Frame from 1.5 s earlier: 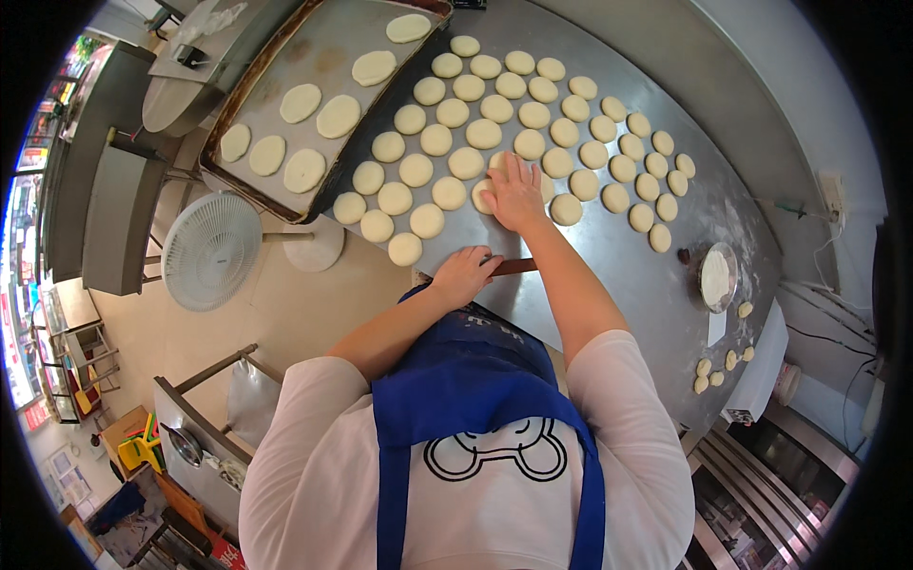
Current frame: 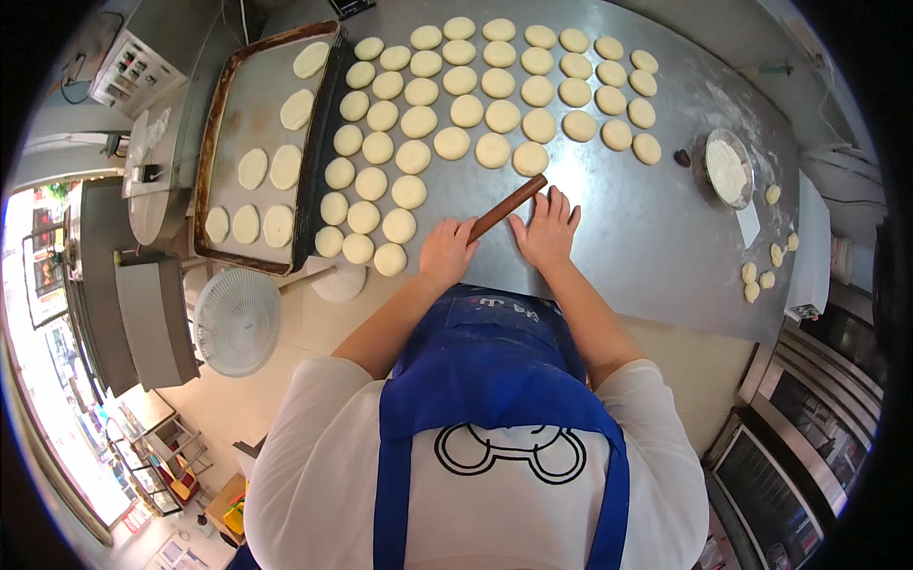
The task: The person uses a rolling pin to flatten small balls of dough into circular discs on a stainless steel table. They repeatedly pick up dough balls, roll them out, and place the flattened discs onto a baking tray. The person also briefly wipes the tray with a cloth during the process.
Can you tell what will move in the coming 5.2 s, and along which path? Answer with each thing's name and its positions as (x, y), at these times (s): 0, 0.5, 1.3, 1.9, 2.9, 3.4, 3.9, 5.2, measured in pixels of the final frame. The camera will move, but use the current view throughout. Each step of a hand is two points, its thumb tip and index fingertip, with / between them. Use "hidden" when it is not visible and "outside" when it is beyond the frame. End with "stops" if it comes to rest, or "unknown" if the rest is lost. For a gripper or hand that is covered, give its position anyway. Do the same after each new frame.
wooden rolling pin: (502, 211) (537, 255) (525, 219) (532, 286) (501, 228) (541, 236) (549, 227) (579, 291)
round piece of pale dough: hidden (542, 246) (543, 248) (548, 246) (538, 247) (545, 247) (549, 243) (231, 170)
left hand: (476, 246)/(474, 222) (516, 254)/(519, 218) (551, 225)/(558, 206) (529, 268)/(518, 225) (487, 268)/(480, 247) (527, 228)/(520, 185) (531, 229)/(543, 199) (213, 170)/(232, 156)
right hand: (511, 220)/(540, 197) (561, 251)/(573, 250) (561, 233)/(580, 208) (561, 282)/(564, 271) (522, 228)/(541, 197) (570, 221)/(583, 221) (571, 229)/(591, 201) (594, 318)/(599, 303)

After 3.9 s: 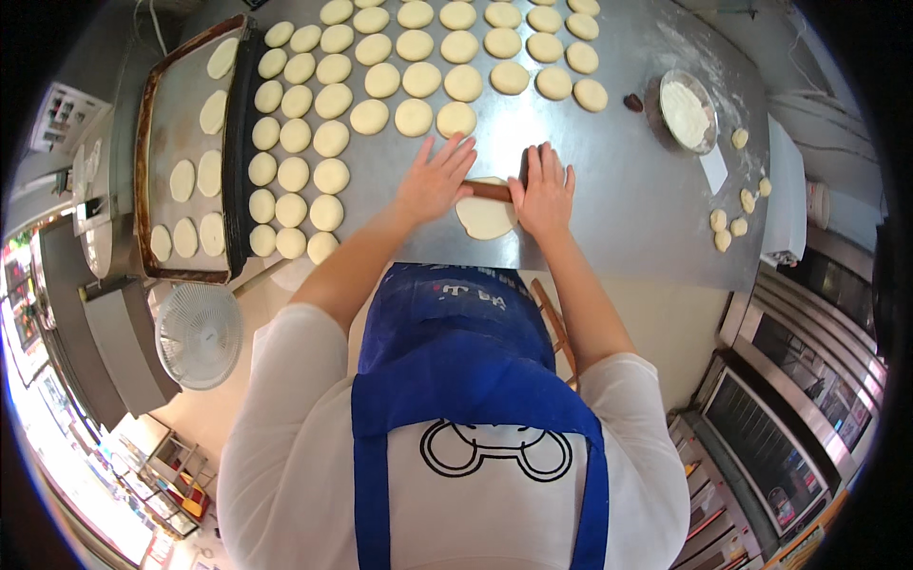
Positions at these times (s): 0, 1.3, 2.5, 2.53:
wooden rolling pin: (486, 190) (532, 251) (495, 221) (494, 218)
round piece of pale dough: (486, 208) (164, 186) (146, 206) (146, 206)
left hand: (468, 195)/(476, 160) (148, 189)/(164, 171) (464, 241)/(463, 224) (463, 240)/(461, 224)
right hand: (512, 189)/(532, 157) (552, 278)/(555, 262) (456, 218)/(452, 196) (441, 215)/(434, 193)

